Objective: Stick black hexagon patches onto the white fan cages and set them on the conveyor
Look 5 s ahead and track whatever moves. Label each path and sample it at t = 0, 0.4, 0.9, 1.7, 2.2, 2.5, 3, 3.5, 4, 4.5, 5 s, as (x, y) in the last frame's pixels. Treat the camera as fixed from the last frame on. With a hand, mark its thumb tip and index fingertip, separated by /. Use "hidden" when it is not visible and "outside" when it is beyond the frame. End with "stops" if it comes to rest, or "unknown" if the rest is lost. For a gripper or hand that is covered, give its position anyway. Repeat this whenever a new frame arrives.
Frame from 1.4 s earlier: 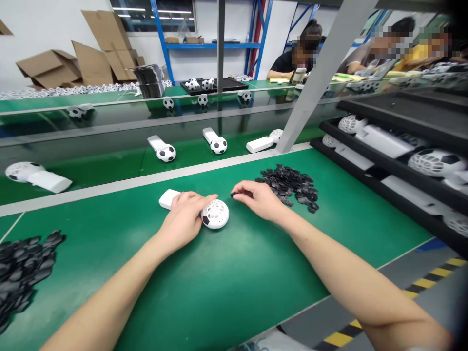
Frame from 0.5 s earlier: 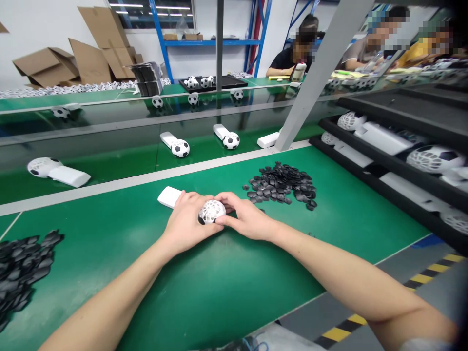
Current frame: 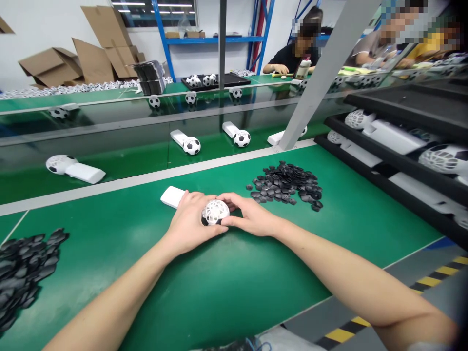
white soccer-ball handheld fan: (204, 208) (204, 209) (208, 208) (212, 206) (212, 206) (211, 206) (213, 204) (212, 204) (218, 209) (219, 207) (198, 200)
black hexagon patch: hidden hidden hidden (227, 204) (232, 202) (217, 222) (221, 220) hidden hidden hidden hidden
black hexagon patch: hidden hidden hidden hidden hidden hidden hidden (254, 193) (232, 202) (219, 217) hidden
left hand: (226, 227)/(220, 202) (227, 226)/(223, 203) (223, 236)/(224, 202) (217, 230)/(225, 199) (217, 230)/(226, 199) (226, 231)/(225, 198) (222, 224)/(221, 193) (219, 227)/(218, 201) (212, 227)/(223, 204) (222, 222)/(223, 205) (199, 208)/(195, 194)
right hand: (222, 223)/(215, 202) (221, 222)/(215, 203) (249, 185)/(249, 185) (233, 203)/(226, 203) (233, 203)/(229, 199) (226, 221)/(218, 225) (219, 221)/(219, 201) (256, 195)/(255, 194) (236, 202)/(229, 201) (221, 217)/(221, 215) (240, 188)/(243, 181)

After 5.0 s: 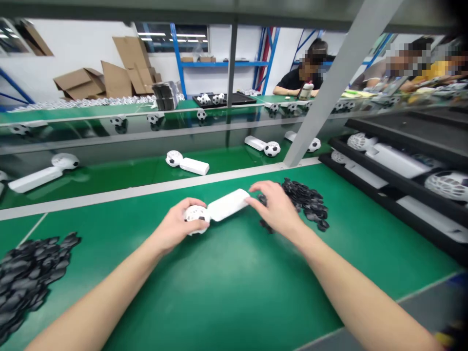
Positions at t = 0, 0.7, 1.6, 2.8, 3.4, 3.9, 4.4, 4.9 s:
white soccer-ball handheld fan: (210, 214) (142, 156) (275, 150) stops
white soccer-ball handheld fan: (53, 170) (53, 170) (53, 170) (209, 225) (211, 230) (211, 229) (215, 231) (217, 234)
black hexagon patch: hidden hidden hidden (245, 212) (223, 234) (223, 233) hidden hidden
left hand: (208, 220)/(204, 206) (172, 176)/(156, 161) (100, 167)/(76, 163) (215, 237)/(218, 204) (230, 238)/(223, 204) (228, 238)/(224, 210) (231, 240)/(224, 213) (233, 244)/(224, 210)
right hand: (247, 202)/(250, 196) (263, 206)/(260, 203) (250, 204)/(246, 204) (248, 210)/(244, 213) (226, 235)/(224, 237) (228, 231)/(225, 211) (250, 221)/(255, 213) (250, 230)/(251, 219)

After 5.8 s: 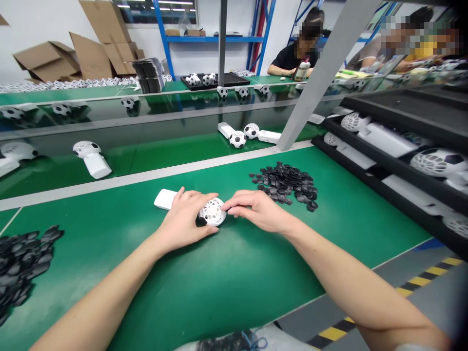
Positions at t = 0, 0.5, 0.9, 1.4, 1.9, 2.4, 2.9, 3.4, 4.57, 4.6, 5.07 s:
white soccer-ball handheld fan: (201, 211) (200, 208) (201, 209) (201, 209) (201, 207) (206, 209) (212, 207) stops
black hexagon patch: (224, 210) (223, 216) (225, 216) (219, 222) (218, 218) hidden hidden hidden hidden hidden hidden
black hexagon patch: hidden hidden hidden hidden hidden (250, 183) (232, 207) (225, 220) hidden hidden hidden
black hexagon patch: hidden hidden hidden hidden hidden hidden hidden hidden (249, 178) (249, 179) (232, 193)
right hand: (229, 213)/(221, 212) (227, 220)/(221, 218) (228, 218)/(224, 218) (222, 220)/(222, 222) (218, 218)/(225, 216) (253, 183)/(250, 184) (234, 210)/(229, 207) (228, 220)/(228, 219) (252, 179)/(248, 181) (252, 180)/(248, 182) (235, 192)/(232, 195)

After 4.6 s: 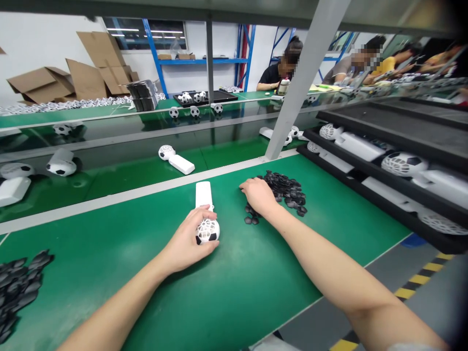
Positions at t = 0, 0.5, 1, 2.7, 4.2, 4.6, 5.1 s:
white soccer-ball handheld fan: (206, 218) (199, 222) (208, 223) (249, 147) stops
white soccer-ball handheld fan: (62, 164) (62, 164) (62, 164) (109, 152) (189, 232) (190, 228) (201, 225)
black hexagon patch: (242, 188) (225, 204) (211, 235) hidden hidden hidden hidden
black hexagon patch: hidden hidden hidden hidden (232, 209) (211, 226) (213, 226)
left hand: (214, 241)/(217, 221) (200, 251)/(212, 220) (205, 246)/(212, 220) (124, 159)/(117, 152) (213, 228)/(201, 202) (219, 231)/(207, 201) (218, 229)/(209, 203)
right hand: (245, 189)/(241, 191) (228, 202)/(225, 205) (213, 235)/(213, 238) (253, 194)/(246, 193) (232, 209)/(231, 212) (215, 225)/(212, 227) (213, 228)/(210, 206)

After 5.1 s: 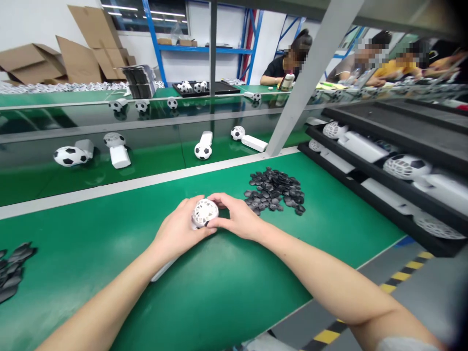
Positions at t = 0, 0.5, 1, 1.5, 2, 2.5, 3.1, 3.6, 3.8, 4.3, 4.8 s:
white soccer-ball handheld fan: (195, 225) (199, 228) (191, 218) (191, 217) (191, 219) (192, 219) (195, 218) (200, 214) (199, 215) (200, 211) (200, 211)
black hexagon patch: hidden hidden (235, 197) (220, 212) (212, 224) (210, 227) hidden hidden hidden hidden hidden
black hexagon patch: hidden hidden hidden hidden hidden hidden (240, 199) (225, 203) (219, 223) (212, 227) (211, 227)
left hand: (214, 226)/(205, 199) (211, 233)/(208, 202) (186, 223)/(208, 200) (187, 224)/(208, 201) (212, 236)/(208, 201) (216, 232)/(209, 206) (217, 236)/(207, 205) (206, 236)/(216, 211) (204, 240)/(216, 213) (213, 231)/(216, 211) (211, 231)/(214, 212)
right hand: (208, 225)/(207, 202) (242, 195)/(243, 193) (236, 198)/(236, 195) (222, 212)/(219, 214) (217, 222)/(210, 226) (209, 231)/(208, 207) (237, 201)/(239, 198) (229, 204)/(223, 206) (220, 225)/(217, 224) (212, 228)/(217, 227) (209, 231)/(217, 225)

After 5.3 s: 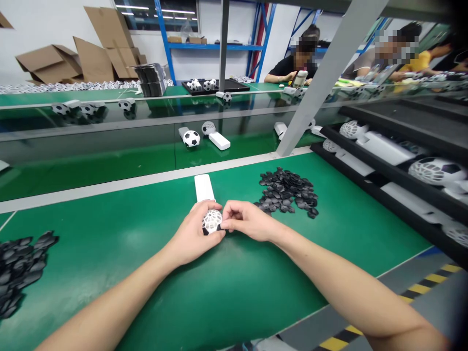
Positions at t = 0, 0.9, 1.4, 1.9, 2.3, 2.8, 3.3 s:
black hexagon patch: hidden hidden (260, 182) (238, 196) (229, 212) (225, 221) (214, 224)
left hand: (221, 230)/(222, 210) (221, 233)/(224, 214) (215, 236)/(217, 211) (211, 233)/(217, 207) (206, 232)/(218, 209) (208, 231)/(216, 206) (215, 228)/(216, 208)
right hand: (220, 227)/(226, 224) (251, 184)/(251, 184) (261, 184)/(261, 183) (241, 198)/(235, 197) (232, 213)/(226, 215) (225, 221)/(226, 222) (215, 223)/(217, 222)

